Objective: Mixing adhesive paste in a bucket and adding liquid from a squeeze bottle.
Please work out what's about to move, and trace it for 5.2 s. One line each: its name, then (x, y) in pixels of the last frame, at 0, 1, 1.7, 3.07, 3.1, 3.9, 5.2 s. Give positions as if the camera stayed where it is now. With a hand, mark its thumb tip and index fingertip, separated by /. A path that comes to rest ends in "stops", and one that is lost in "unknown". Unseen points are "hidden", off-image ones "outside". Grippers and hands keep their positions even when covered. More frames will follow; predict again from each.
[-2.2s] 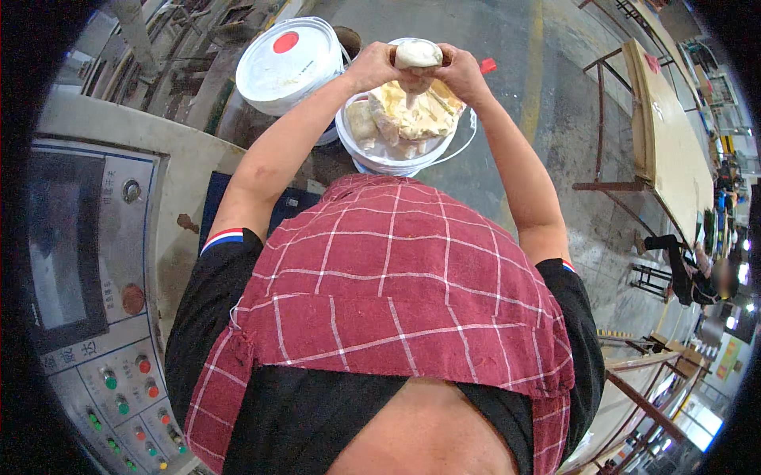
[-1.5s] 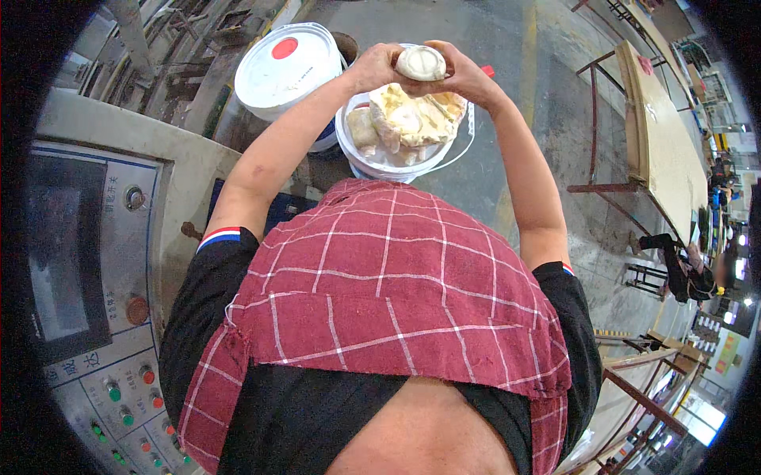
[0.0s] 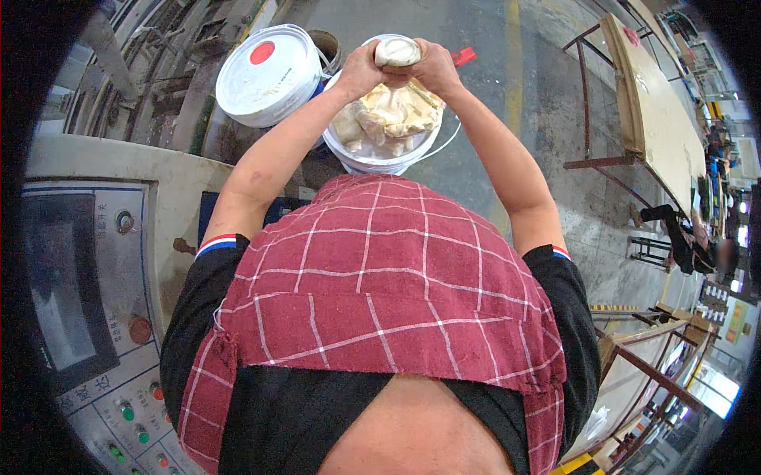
translucent white squeeze bottle: (397, 55) (383, 70) (397, 64) (404, 69) (404, 69) (407, 66) (393, 70)
left hand: (399, 74)/(390, 51) (393, 96)/(379, 55) (396, 83)/(391, 61) (413, 86)/(406, 64) (413, 85)/(406, 64) (393, 82)/(395, 67) (407, 100)/(393, 64)
right hand: (393, 66)/(406, 50) (382, 98)/(383, 65) (399, 77)/(405, 61) (408, 75)/(418, 63) (409, 73)/(419, 62) (404, 84)/(403, 61) (385, 90)/(396, 56)

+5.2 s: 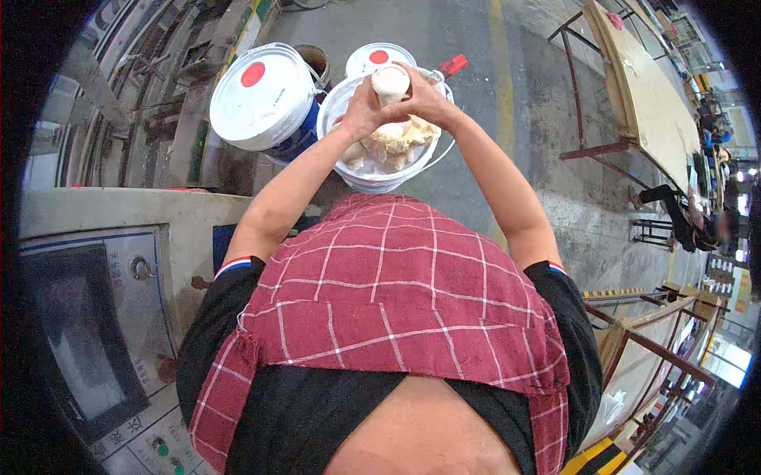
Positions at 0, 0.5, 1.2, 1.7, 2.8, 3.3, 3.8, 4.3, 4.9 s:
left hand: (406, 114)/(388, 78) (398, 104)/(393, 83) (395, 101)/(392, 78) (400, 113)/(384, 78) (400, 96)/(397, 77) (390, 98)/(392, 83) (388, 97)/(391, 84) (411, 100)/(387, 66) (406, 100)/(392, 78)
right hand: (385, 107)/(391, 70) (390, 93)/(401, 69) (398, 94)/(400, 75) (384, 111)/(395, 76) (402, 85)/(406, 71) (403, 102)/(400, 82) (399, 103)/(400, 82) (393, 100)/(401, 79) (392, 106)/(399, 75)

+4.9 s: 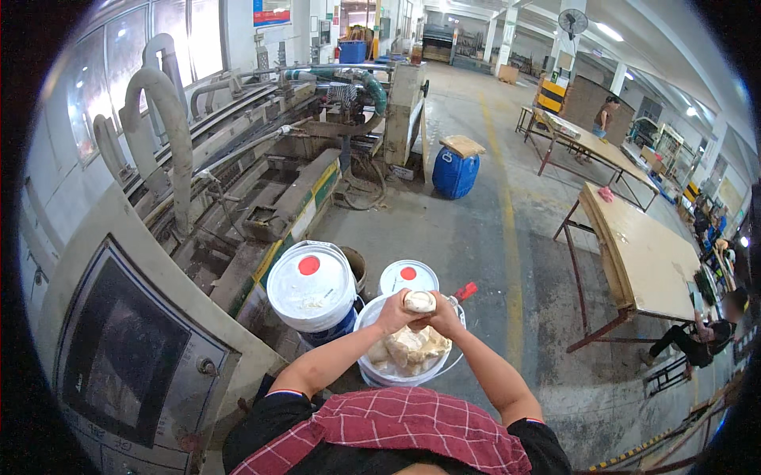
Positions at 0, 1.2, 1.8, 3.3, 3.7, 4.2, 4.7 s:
translucent white squeeze bottle: (420, 304) (430, 301) (431, 298) (423, 297) (423, 298) (433, 295) (431, 303)
left hand: (426, 316)/(417, 297) (424, 322)/(426, 305) (418, 311)/(421, 298) (425, 313)/(424, 292) (418, 305)/(419, 296) (406, 292)/(406, 272) (413, 312)/(412, 291)
right hand: (415, 320)/(423, 295) (429, 304)/(434, 288) (429, 311)/(432, 300) (416, 323)/(411, 300) (422, 306)/(425, 297) (427, 304)/(434, 294) (431, 309)/(437, 297)

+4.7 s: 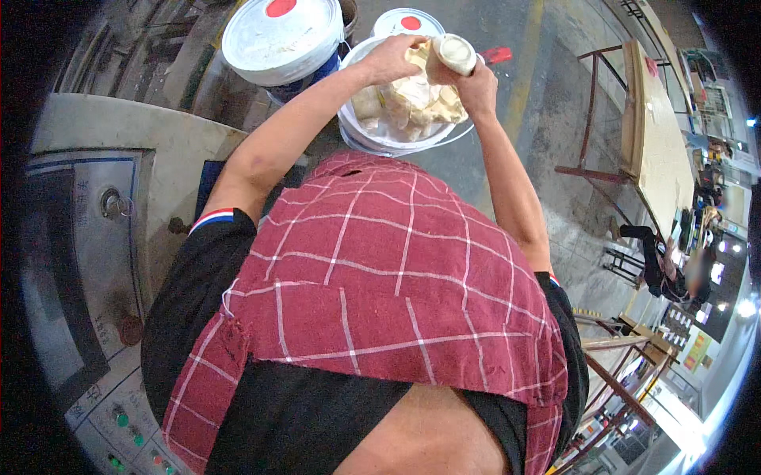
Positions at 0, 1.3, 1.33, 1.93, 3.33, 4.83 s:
translucent white squeeze bottle: (451, 57) (439, 49) (440, 49) (461, 51) (480, 69) (422, 53)
left hand: (425, 62)/(427, 36) (423, 56)/(434, 42) (423, 56)/(434, 42) (422, 32)/(426, 15) (374, 10)/outside (427, 80)/(427, 48)
right hand: (449, 64)/(460, 51) (432, 69)/(437, 53) (433, 70)/(439, 53) (443, 68)/(456, 56) (473, 74)/(473, 74) (411, 88)/(426, 44)

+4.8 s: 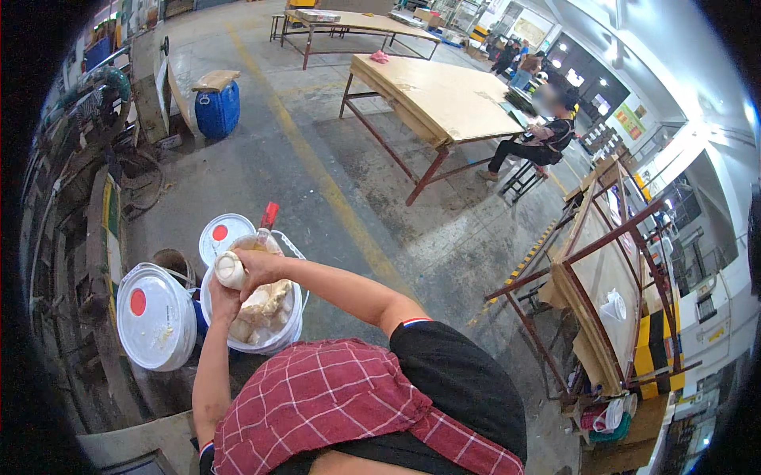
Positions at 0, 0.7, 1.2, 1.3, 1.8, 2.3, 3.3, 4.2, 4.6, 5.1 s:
translucent white squeeze bottle: (231, 271) (242, 253) (240, 263) (241, 264) (242, 261) (253, 243) (253, 257) (254, 260) (253, 256) (270, 240)
left hand: (251, 283)/(231, 263) (244, 275)/(240, 260) (243, 277)/(238, 266) (243, 277)/(237, 266) (242, 269)/(237, 259) (221, 266)/(205, 250) (175, 286)/(171, 281) (178, 286)/(174, 282) (180, 293)/(177, 290) (182, 293)/(176, 288)
right hand: (246, 300)/(227, 263) (251, 274)/(244, 256) (248, 273)/(242, 263) (246, 273)/(240, 262) (250, 260)/(242, 253) (254, 266)/(253, 249) (255, 272)/(258, 259) (261, 270)/(265, 260) (261, 268)/(263, 256) (271, 250)/(274, 246)

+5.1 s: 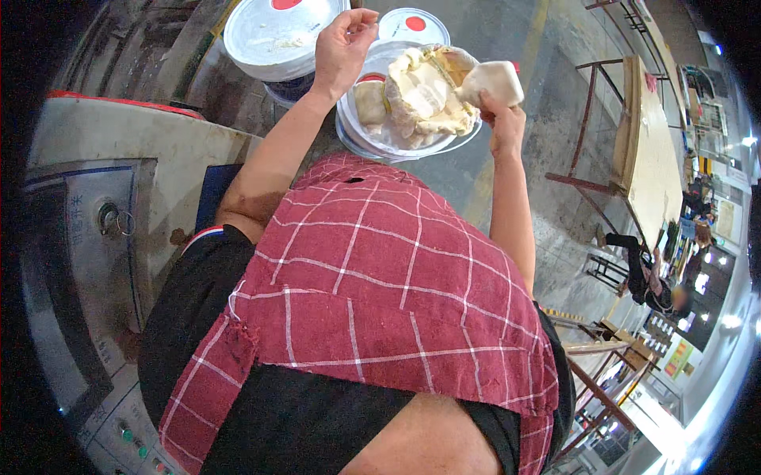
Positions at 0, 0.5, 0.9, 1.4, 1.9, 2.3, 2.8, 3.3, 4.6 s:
translucent white squeeze bottle: (491, 85) (491, 74) (431, 77) (451, 71) (467, 70) (459, 73) (450, 79) (450, 74) (484, 84)
left hand: (377, 28)/(374, 18) (375, 31)/(377, 21) (377, 34)/(380, 26) (430, 84)/(432, 61) (445, 75)/(462, 60) (439, 75)/(442, 64) (428, 80)/(434, 71) (403, 26)/(403, 6) (420, 45)/(424, 30)
right hand: (484, 93)/(486, 92) (476, 94)/(476, 90) (450, 96)/(452, 88) (444, 89)/(451, 76) (453, 89)/(466, 76) (458, 81)/(464, 70) (456, 87)/(454, 83) (450, 87)/(455, 80) (474, 98)/(483, 88)

